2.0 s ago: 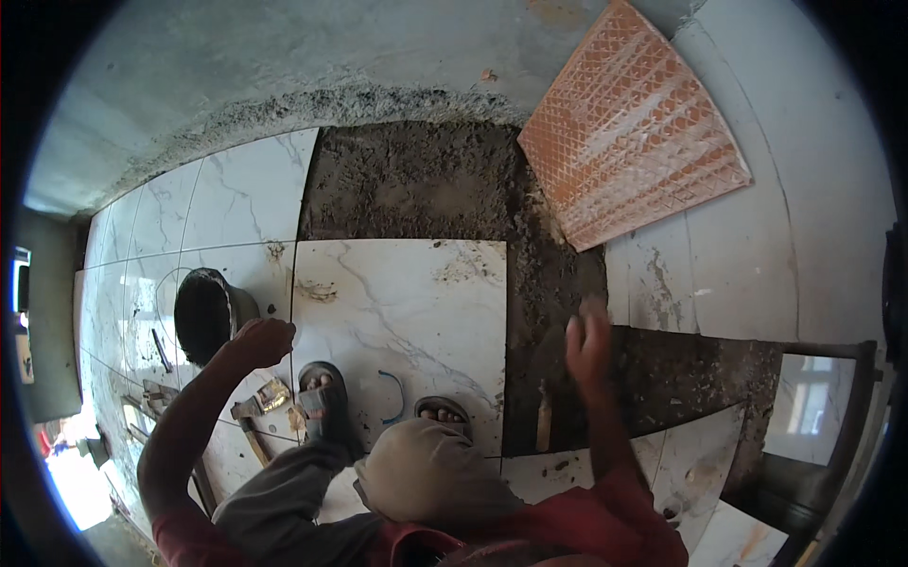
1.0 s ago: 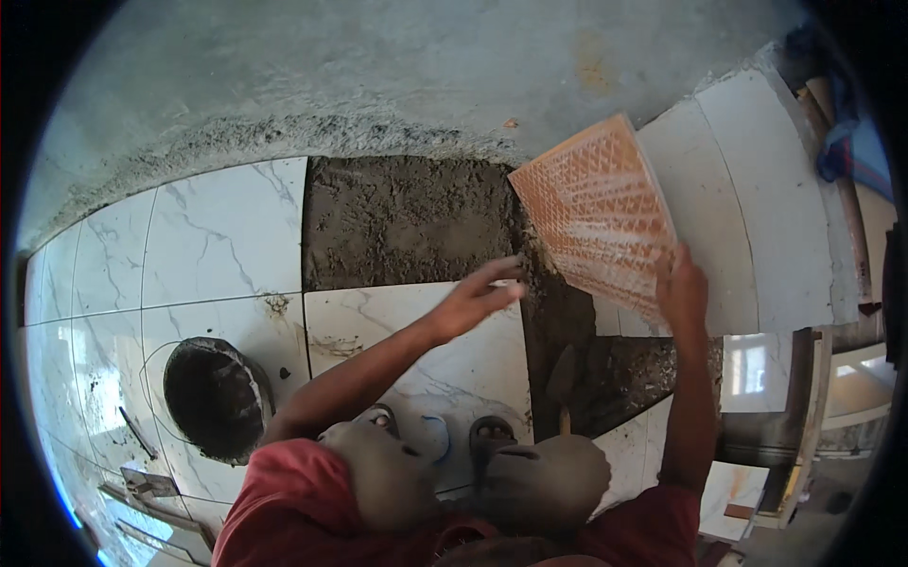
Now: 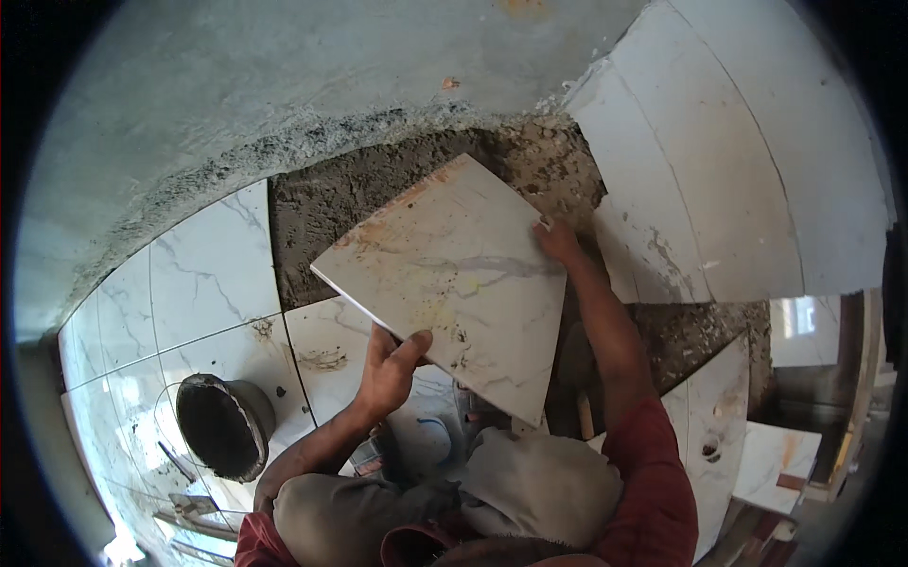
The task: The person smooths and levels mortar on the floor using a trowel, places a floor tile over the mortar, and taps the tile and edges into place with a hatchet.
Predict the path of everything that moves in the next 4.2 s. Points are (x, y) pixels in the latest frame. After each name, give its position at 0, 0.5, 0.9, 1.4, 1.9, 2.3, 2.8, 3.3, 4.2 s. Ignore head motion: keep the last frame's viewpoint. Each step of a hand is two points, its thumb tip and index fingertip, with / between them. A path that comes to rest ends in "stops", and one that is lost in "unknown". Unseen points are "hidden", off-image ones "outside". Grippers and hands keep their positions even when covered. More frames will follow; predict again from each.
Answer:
white marble-pattern tile with terracotta back: (454, 281) (441, 288) (453, 273) (407, 279) (367, 247) (373, 236) (374, 227) (377, 224) (356, 230)
left hand: (420, 334)/(421, 304) (399, 342)/(395, 312) (384, 331)/(385, 317) (319, 323)/(323, 319) (271, 256)/(272, 251) (268, 239)/(272, 236) (273, 235)/(276, 234) (282, 276)/(278, 265) (276, 302)/(268, 285)
right hand: (526, 223)/(537, 217) (516, 200)/(528, 196) (524, 196)/(532, 185) (515, 202)/(525, 190) (497, 209)/(488, 217) (485, 200)/(486, 209) (492, 194)/(494, 198) (486, 198)/(488, 195) (485, 235)/(486, 228)

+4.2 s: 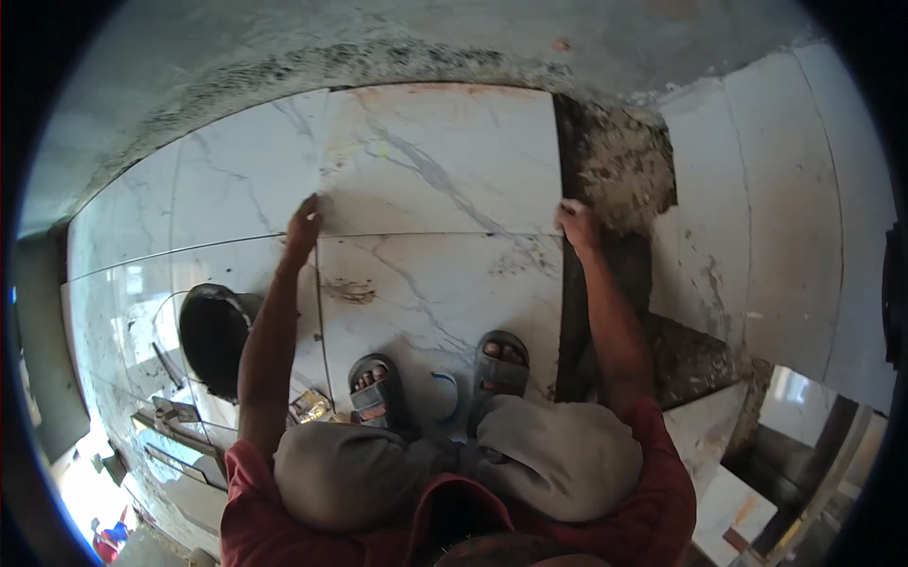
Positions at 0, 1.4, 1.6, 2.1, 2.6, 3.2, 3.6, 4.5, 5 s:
white marble-pattern tile with terracotta back: (440, 160) (427, 191) stops
wooden-handled hatchet: (273, 436) (273, 436) (273, 436) (290, 442) (189, 452) (330, 207) (374, 135) (376, 111) (356, 149)
left hand: (332, 210)/(328, 191) (366, 280)/(352, 260) (372, 406)/(362, 384) (322, 453)/(305, 454) (230, 455)/(224, 437) (397, 275)/(396, 222) (374, 311)/(358, 266) unknown
right hand: (569, 209)/(572, 203) (592, 252)/(596, 243) (569, 295)/(572, 290) (457, 321)/(450, 315) (352, 388)/(348, 358) (425, 258)/(419, 224) (439, 137)/(436, 120) (444, 106)/(447, 100) (420, 114)/(422, 107)

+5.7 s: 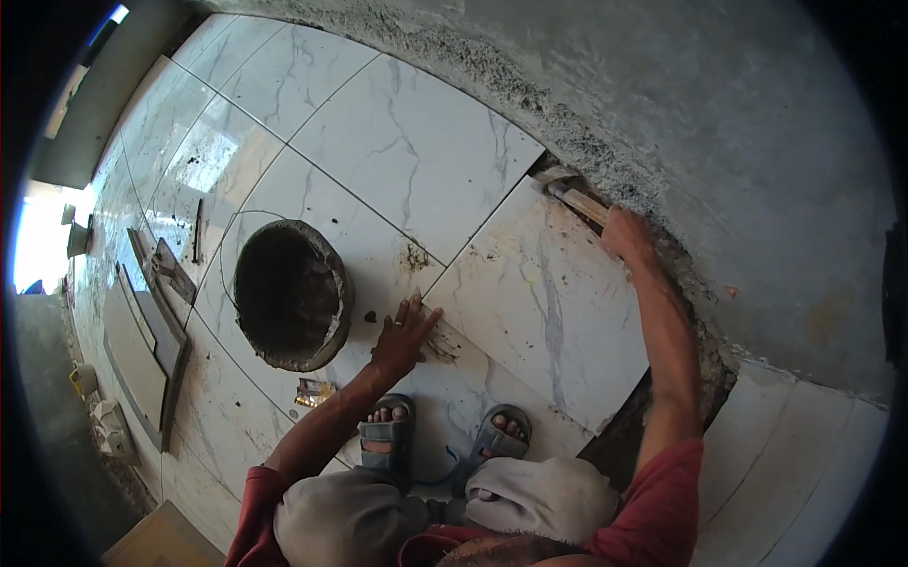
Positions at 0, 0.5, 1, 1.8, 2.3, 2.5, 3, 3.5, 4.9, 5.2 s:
wooden-handled hatchet: (570, 197) (560, 208) (538, 220) (545, 203) (560, 192) (574, 183) (562, 191) (569, 188) stops

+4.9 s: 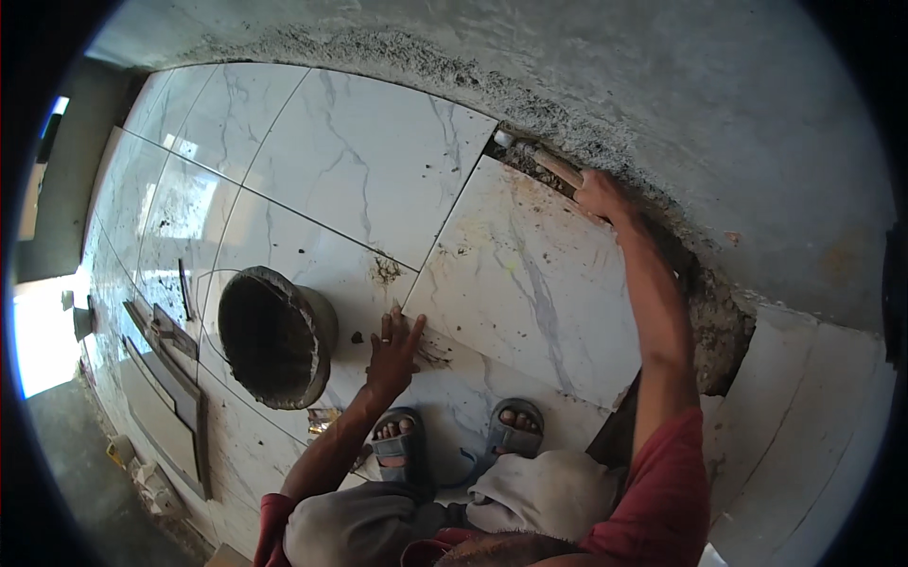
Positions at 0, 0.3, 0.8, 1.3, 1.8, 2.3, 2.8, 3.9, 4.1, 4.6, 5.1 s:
wooden-handled hatchet: (543, 159) (544, 160) (576, 182) (549, 197) (532, 251) (615, 204) (600, 216) (615, 207) (595, 217) (600, 195) (550, 218)
left hand: (416, 369)/(422, 319) (418, 364)/(425, 316) (420, 364)/(427, 316) (419, 364)/(423, 314) (417, 364)/(422, 314) (421, 365)/(423, 317) (409, 441)/(409, 409) (428, 438)/(426, 408) stops
right hand: (584, 199)/(584, 188) (580, 194)/(584, 177) (610, 218)/(612, 209) (605, 227)/(608, 215) (598, 244)/(593, 227) (640, 239)/(644, 218) (651, 251)/(651, 234) (656, 242)/(652, 223) (645, 241)/(642, 220) (636, 234)/(637, 218) (617, 237)/(608, 220)

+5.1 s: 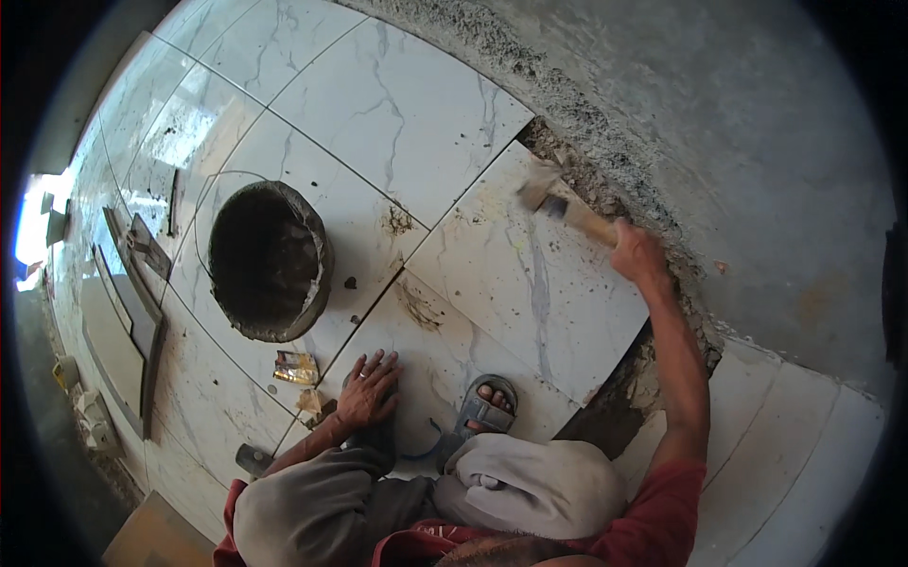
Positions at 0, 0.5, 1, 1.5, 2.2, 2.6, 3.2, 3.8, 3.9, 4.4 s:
wooden-handled hatchet: (565, 211) (549, 227) (606, 192) (553, 205) (563, 188) (536, 190) (571, 188) (567, 172) stops
right hand: (623, 243)/(617, 226) (614, 233)/(611, 216) (637, 240)/(638, 225) (608, 232)/(605, 215) (613, 227)/(616, 209) (604, 217)/(603, 205) (624, 228)/(623, 216) (615, 212)/(613, 200) (615, 210)/(611, 197) (613, 218)/(611, 205)

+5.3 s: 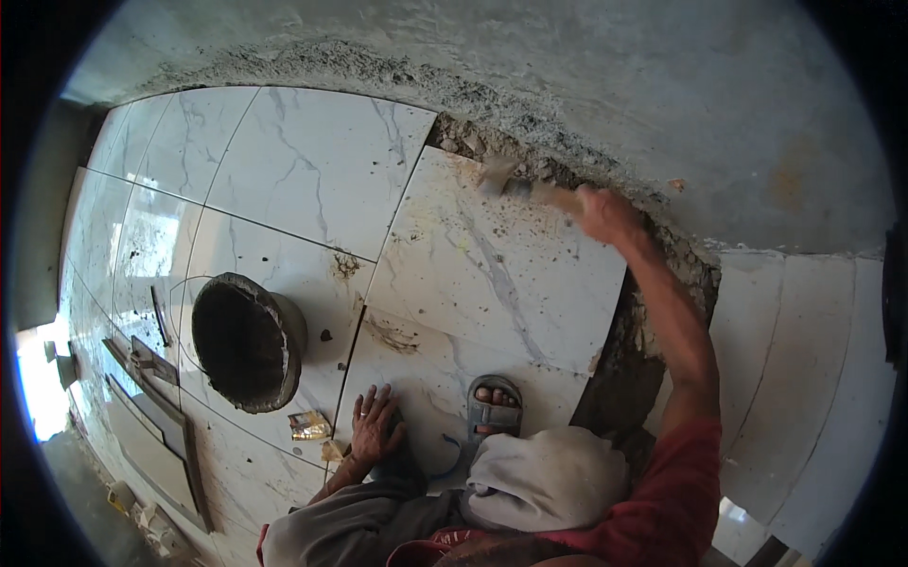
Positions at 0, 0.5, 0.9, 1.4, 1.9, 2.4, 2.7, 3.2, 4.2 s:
wooden-handled hatchet: (529, 190) (537, 204) (513, 183) (580, 187) (557, 239) (553, 262) (518, 253) (544, 240) (547, 211)
right hand: (587, 213)/(592, 203) (585, 206)/(583, 195) (564, 197)/(562, 183) (610, 226)/(610, 211) (610, 236)/(606, 225) (607, 233)/(605, 224) (586, 236)/(585, 222) (596, 222)/(586, 206) (613, 222)/(612, 212)

